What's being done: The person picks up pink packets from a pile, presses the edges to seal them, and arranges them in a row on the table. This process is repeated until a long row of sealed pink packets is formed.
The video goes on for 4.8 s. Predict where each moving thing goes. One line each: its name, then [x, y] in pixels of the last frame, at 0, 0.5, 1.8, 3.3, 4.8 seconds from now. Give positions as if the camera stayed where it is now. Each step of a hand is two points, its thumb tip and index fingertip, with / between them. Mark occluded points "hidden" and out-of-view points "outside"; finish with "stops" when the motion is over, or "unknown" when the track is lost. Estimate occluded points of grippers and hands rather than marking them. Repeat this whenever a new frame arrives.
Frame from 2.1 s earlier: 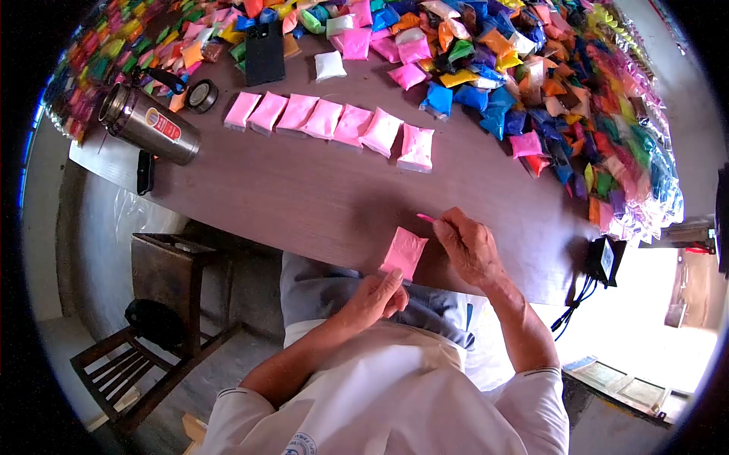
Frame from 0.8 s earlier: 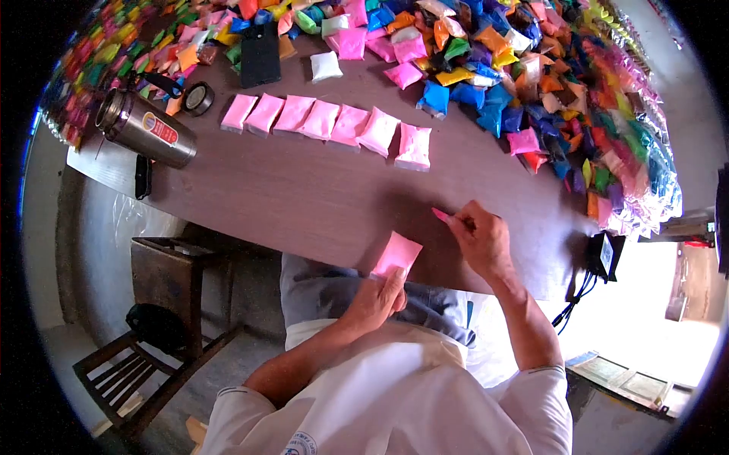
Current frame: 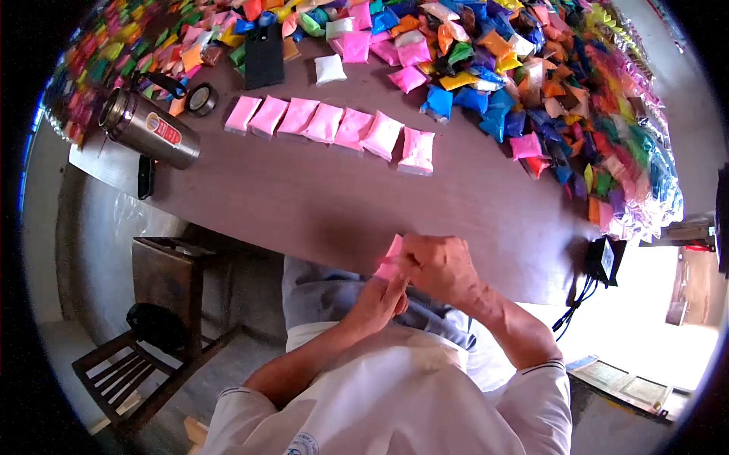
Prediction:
light pink packet: [392, 257] [398, 258] [450, 163] [443, 155] [443, 155]
thin pink plastic tool: [390, 260] [401, 262] [459, 143] [532, 146] [543, 133]
right hand: [403, 255]/[416, 256] [418, 260]/[429, 258] [457, 154]/[461, 137] [539, 156]/[542, 150] [544, 142]/[550, 127]

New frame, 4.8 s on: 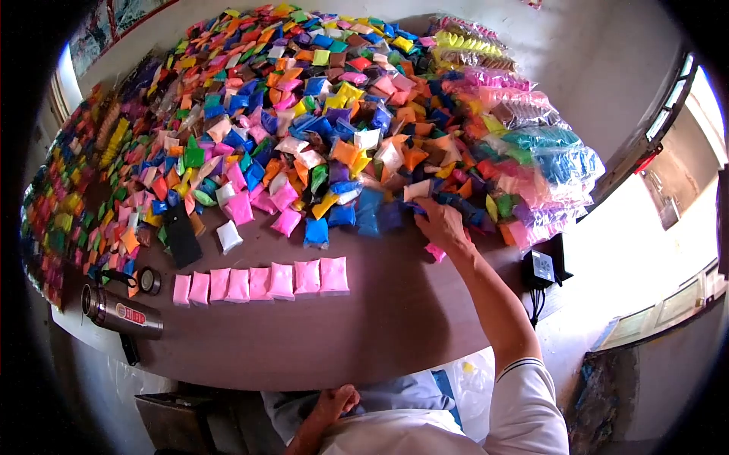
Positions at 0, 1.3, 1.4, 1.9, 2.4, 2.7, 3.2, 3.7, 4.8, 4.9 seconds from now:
yellow packet: [325, 205] [325, 205] [325, 205] [328, 204] [352, 205] [383, 205] [372, 208] stops
teal blue packet: [367, 223] [367, 223] [367, 223] [371, 229] [395, 227] stops
left hand: [352, 386]/[353, 402] [351, 386]/[352, 402] [352, 386]/[351, 402] [351, 388]/[350, 403] [328, 391]/[325, 412] [286, 362]/[288, 389] [266, 318]/[263, 335] [281, 322]/[274, 333] [395, 318]/[382, 323] [396, 320]/[385, 323]
right hand: [419, 215]/[420, 198] [391, 196]/[395, 184] [357, 204]/[362, 182] [346, 204]/[346, 182] [378, 195]/[368, 181] [404, 199]/[394, 183] [419, 194]/[411, 179] [353, 198]/[357, 184] [346, 179]/[348, 175] [322, 153]/[322, 147]

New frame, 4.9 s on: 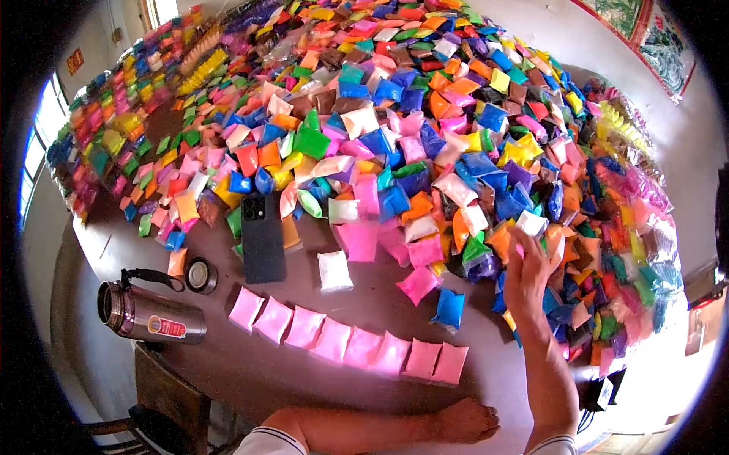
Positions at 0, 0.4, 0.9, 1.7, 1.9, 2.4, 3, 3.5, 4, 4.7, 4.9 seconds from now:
thin pink plastic tool: hidden hidden hidden [548, 388] [534, 402] [530, 392] [532, 388] [536, 384] stops
light pink packet: [453, 124] [430, 106] [428, 122] [506, 375] [504, 380] [508, 383] [511, 395] [508, 391] [508, 390] [509, 396] [510, 397]
left hand: [494, 431]/[478, 426] [496, 426]/[485, 422] [497, 421]/[485, 419] [506, 397]/[506, 402] [505, 403]/[512, 393] [503, 400]/[490, 405] [512, 415]/[495, 416] [507, 408]/[487, 417] [506, 407]/[483, 418] [508, 410]/[487, 421] [509, 412]/[488, 422]
right hand: [515, 241]/[513, 229] [418, 102]/[428, 105] [447, 113]/[453, 116] [519, 391]/[525, 380] [509, 398]/[520, 386] [508, 398]/[504, 397] [512, 393]/[508, 389] [524, 385]/[517, 387] [525, 386]/[517, 390] [531, 389]/[514, 380] [532, 395]/[508, 379]

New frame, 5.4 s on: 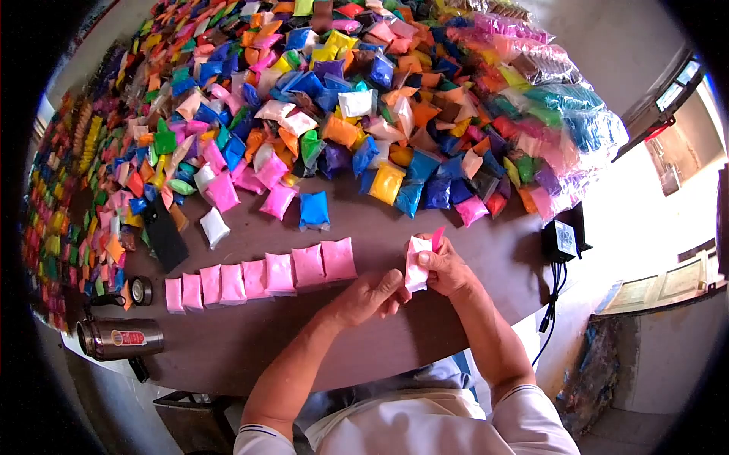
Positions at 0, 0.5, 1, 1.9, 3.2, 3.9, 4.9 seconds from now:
thin pink plastic tool: [437, 238] [431, 248] [436, 246] [432, 247] [447, 236] [381, 244] [380, 191]
light pink packet: [417, 263] [407, 259] [410, 263] [406, 257] [416, 242] [368, 252] [370, 252]
left hand: [398, 273]/[406, 302] [403, 275]/[405, 290] [408, 281]/[401, 298] [401, 275]/[399, 294] [407, 285]/[399, 304] [412, 300]/[396, 305] [411, 302]/[403, 301]
right hand: [420, 258]/[410, 258] [403, 258]/[398, 260] [409, 249]/[401, 255] [403, 251]/[400, 255] [419, 236]/[413, 236] [371, 252]/[373, 233] [360, 198]/[367, 182]

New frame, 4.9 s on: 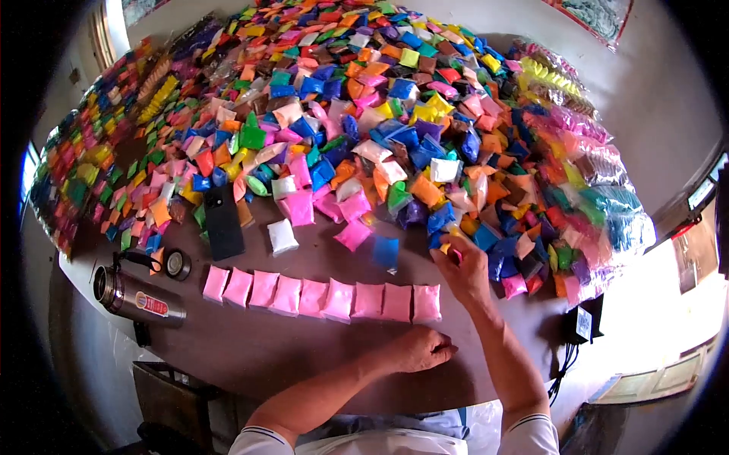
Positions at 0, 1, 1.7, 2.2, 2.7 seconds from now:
thin pink plastic tool: [454, 254] hidden [343, 107] [471, 232] [495, 311]
light pink packet: hidden [364, 118] [336, 124] [442, 250] [456, 315]
green packet: [399, 198] [393, 186] [383, 228] stops
left hand: [454, 352]/[444, 351] [456, 365]/[449, 361] [450, 352]/[442, 353] [457, 350]/[444, 354] [457, 334]/[449, 346]
right hand: [437, 255]/[444, 243] [404, 189]/[403, 170] [332, 118]/[337, 110] [447, 236]/[449, 248] [474, 318]/[467, 322]

